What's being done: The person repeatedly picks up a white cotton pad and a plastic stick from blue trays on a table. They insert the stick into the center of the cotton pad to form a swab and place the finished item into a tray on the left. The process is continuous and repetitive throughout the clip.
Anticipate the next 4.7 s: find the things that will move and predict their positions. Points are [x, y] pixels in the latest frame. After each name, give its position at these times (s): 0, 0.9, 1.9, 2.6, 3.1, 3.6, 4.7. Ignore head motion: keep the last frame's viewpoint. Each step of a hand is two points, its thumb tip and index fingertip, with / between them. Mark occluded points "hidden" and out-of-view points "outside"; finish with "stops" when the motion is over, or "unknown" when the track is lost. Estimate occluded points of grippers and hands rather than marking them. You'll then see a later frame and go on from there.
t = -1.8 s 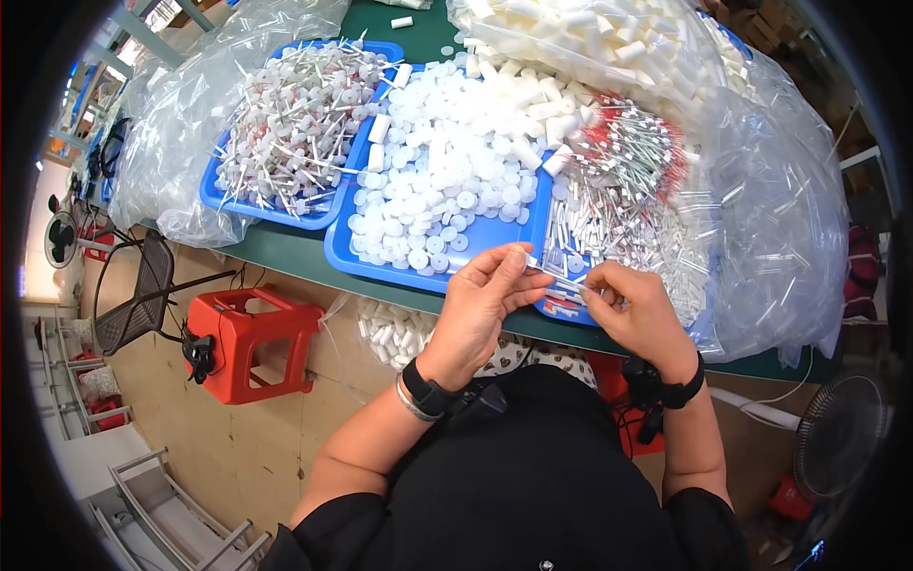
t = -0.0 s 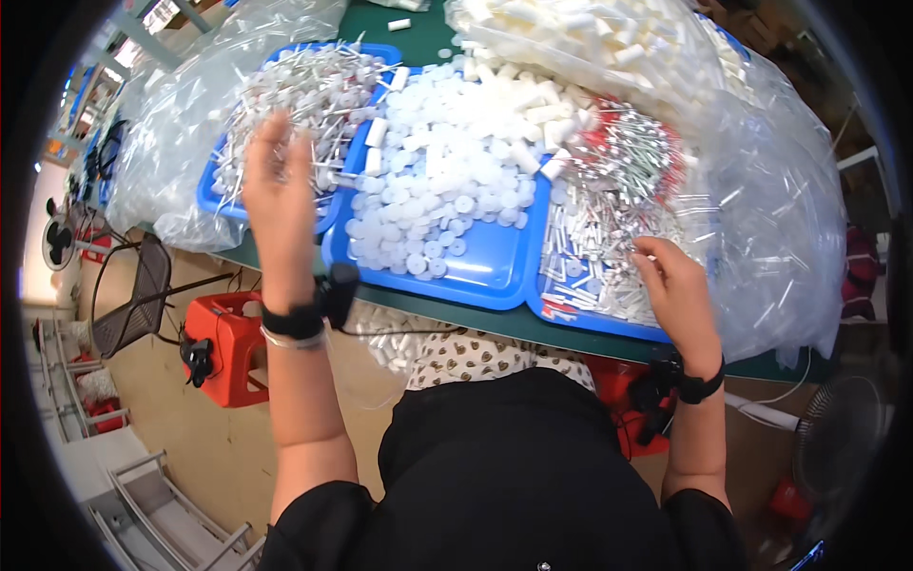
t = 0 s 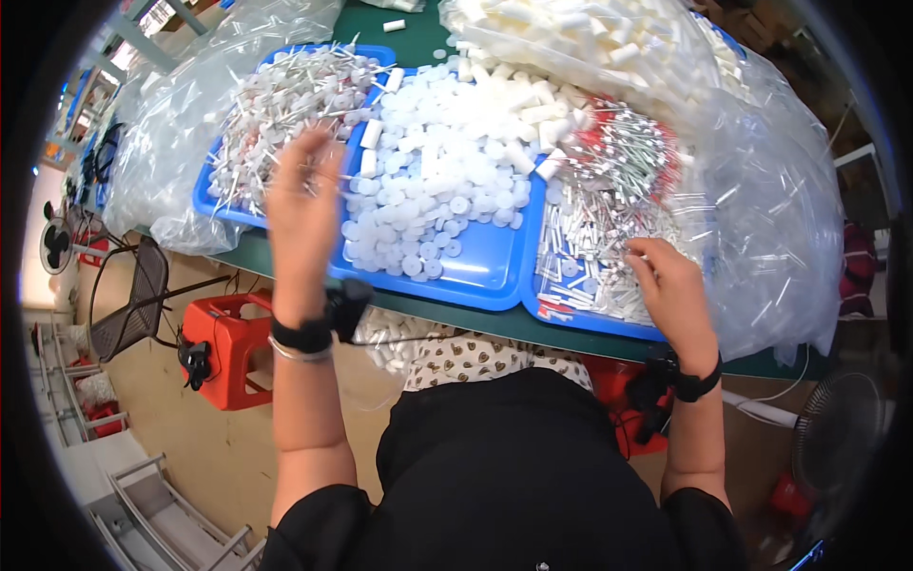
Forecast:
round white pad: hidden hidden hidden [550, 286] [547, 275] [552, 279] [533, 258]
thin white-tipped stick: hidden hidden hidden [590, 287] [585, 293] [582, 292] [547, 272]
left hand: [339, 154]/[326, 132] [448, 243]/[458, 230] [523, 269]/[528, 265] [535, 268]/[558, 271] [527, 263]/[551, 258] [536, 274]/[552, 262] [517, 255]/[536, 252]
right hand: [636, 261]/[636, 246] [618, 276]/[625, 277] [612, 271]/[611, 268] [594, 295]/[605, 291] [594, 298]/[604, 297] [595, 298]/[601, 295] [593, 282]/[590, 280]

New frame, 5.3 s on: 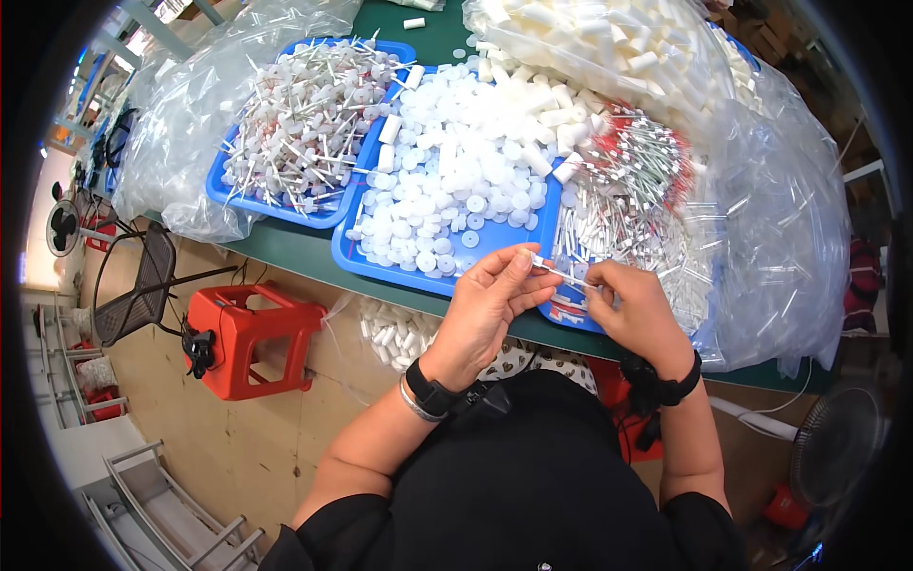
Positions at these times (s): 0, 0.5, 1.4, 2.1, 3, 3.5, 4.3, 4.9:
round white pad: hidden hidden hidden hidden [540, 282] [561, 289] [521, 258] [522, 263]
thin white-tipped stick: hidden hidden hidden hidden [578, 295] [574, 294] [552, 274] [550, 275]
left hand: [519, 252]/[536, 249] [517, 251]/[534, 245] [288, 138]/[285, 131] [471, 269]/[476, 249] [523, 263]/[546, 270] [545, 281]/[560, 277] [508, 249]/[527, 250] [510, 253]/[525, 253]
right hand: [594, 292]/[597, 289] [598, 293]/[602, 283] [613, 270]/[598, 258] [621, 273]/[618, 267] [594, 304]/[601, 300] [586, 303]/[592, 302] [595, 297]/[595, 291] [580, 290]/[579, 288]

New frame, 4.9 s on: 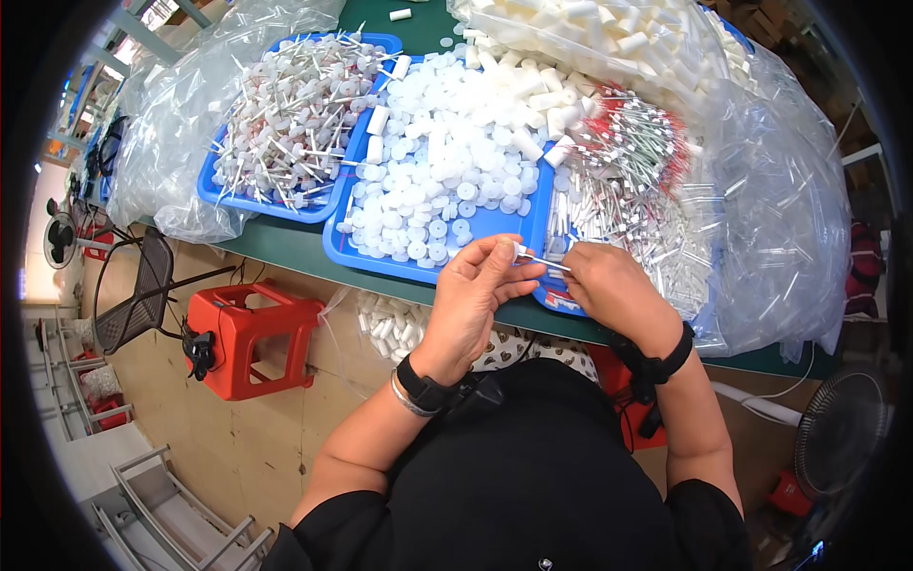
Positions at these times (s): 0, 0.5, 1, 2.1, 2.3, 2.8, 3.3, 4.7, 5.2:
round white pad: [516, 250] [517, 249] [542, 262] hidden hidden hidden hidden hidden hidden
round white pad: hidden hidden hidden hidden hidden hidden [578, 277] [545, 267] [548, 269]
left hand: [503, 240]/[519, 240] [503, 240]/[519, 242] [530, 260]/[544, 250] [467, 252]/[473, 233] [468, 242]/[473, 226] [488, 240]/[495, 224] [566, 282]/[575, 271] [529, 258]/[550, 252] [533, 260]/[553, 255]
right hand: [577, 277]/[576, 274] [581, 278]/[584, 269] [567, 278]/[567, 279] [624, 276]/[628, 273] [622, 274]/[629, 275] [625, 269]/[627, 263] [590, 299]/[594, 289] [590, 294]/[602, 292] [595, 284]/[606, 281]

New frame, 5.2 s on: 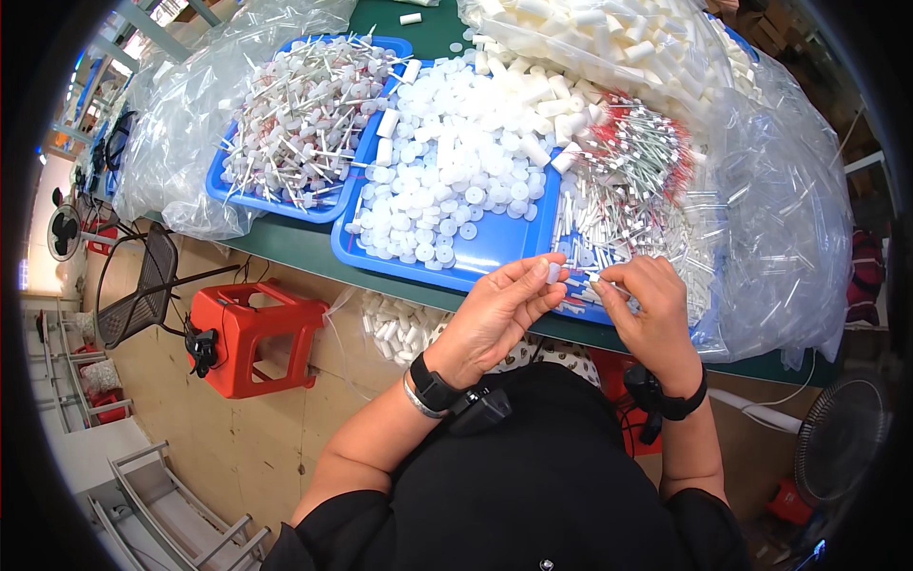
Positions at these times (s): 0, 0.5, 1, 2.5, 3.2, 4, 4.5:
round white pad: [553, 273] [555, 270] [545, 266] [571, 283] [540, 255] stops
thin white-tipped stick: [593, 277] [583, 286] [582, 295] [578, 285] [566, 276] stops
left hand: [540, 264]/[559, 260] [543, 263]/[559, 257] [525, 251]/[551, 259] [563, 279]/[577, 279] [524, 248]/[543, 245] [526, 253]/[542, 250] [520, 248]/[537, 247]
right hand: [600, 289]/[610, 286] [597, 296]/[603, 291] [593, 305]/[603, 304] [581, 292]/[588, 293] [613, 295]/[616, 291] [589, 284]/[589, 279] [599, 287]/[604, 283]

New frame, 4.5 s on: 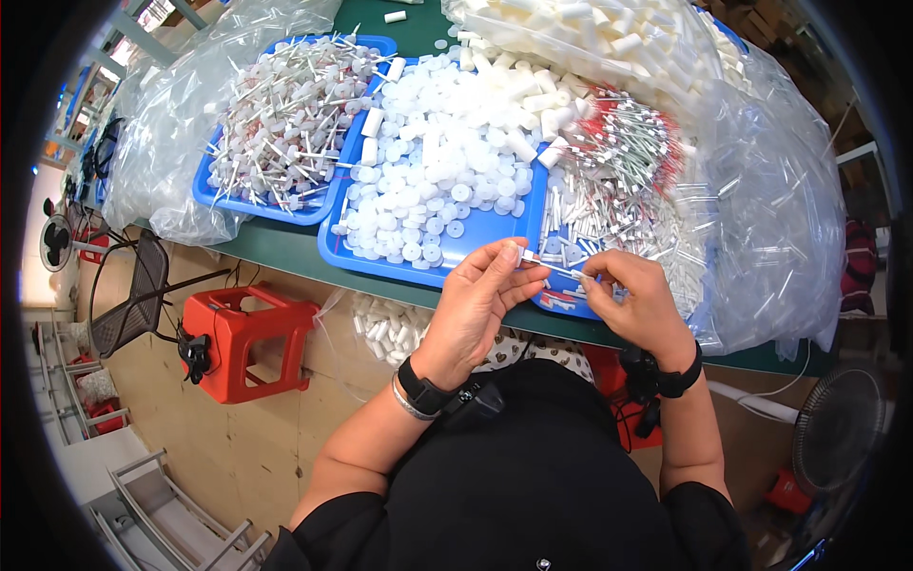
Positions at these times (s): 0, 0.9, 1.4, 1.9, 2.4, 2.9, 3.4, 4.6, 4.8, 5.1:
round white pad: [522, 254] [546, 271] [531, 252] hidden hidden hidden hidden hidden hidden hidden
thin white-tipped stick: [553, 267] [569, 281] [551, 267] hidden hidden hidden hidden hidden hidden hidden
thin white-tipped stick: hidden hidden hidden hidden hidden hidden [615, 242] [621, 261] [620, 271] [580, 281]
left hand: [508, 245]/[526, 243] [534, 267]/[552, 258] [512, 248]/[531, 239] [291, 122]/[295, 110] [453, 237]/[462, 212] [457, 232]/[459, 220] [486, 259]/[485, 243] [537, 265]/[552, 264] [538, 267]/[552, 263] [545, 270]/[557, 257]
right hand: [589, 282]/[594, 279] [566, 285]/[566, 290] [550, 282]/[546, 261] [643, 252]/[643, 234] [619, 249]/[627, 247] [600, 271]/[607, 266] [618, 258]/[620, 250] [608, 268]/[607, 257] [601, 279]/[604, 268] [587, 293]/[589, 286]

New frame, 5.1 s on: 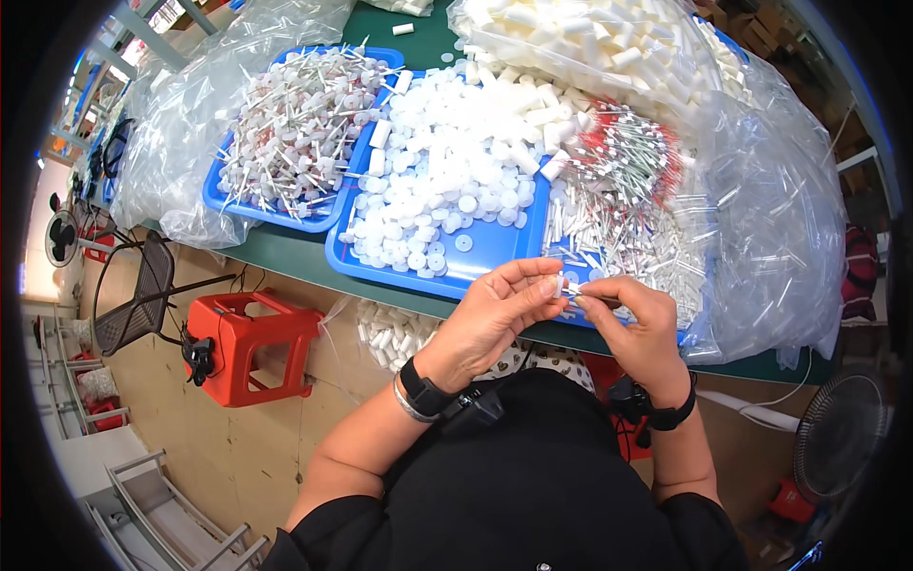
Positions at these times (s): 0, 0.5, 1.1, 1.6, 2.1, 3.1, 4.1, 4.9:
round white pad: [561, 284] [565, 280] [544, 258] [544, 262] [548, 268] [583, 290] hidden hidden
thin white-tipped stick: [579, 290] [575, 287] [565, 271] [565, 276] [567, 280] [595, 299] hidden hidden
left hand: [546, 279]/[557, 267] [557, 286]/[573, 278] [535, 255]/[551, 251] [532, 259]/[547, 255] [538, 261]/[553, 261] [577, 296]/[589, 281] [400, 189]/[392, 164] [525, 268]/[533, 255]
right hand: [586, 302]/[588, 295] [583, 296]/[584, 289] [638, 284]/[633, 279] [636, 307]/[638, 302] [640, 305]/[641, 300] [602, 312]/[599, 297] [663, 278]/[663, 269] [623, 276]/[626, 269]

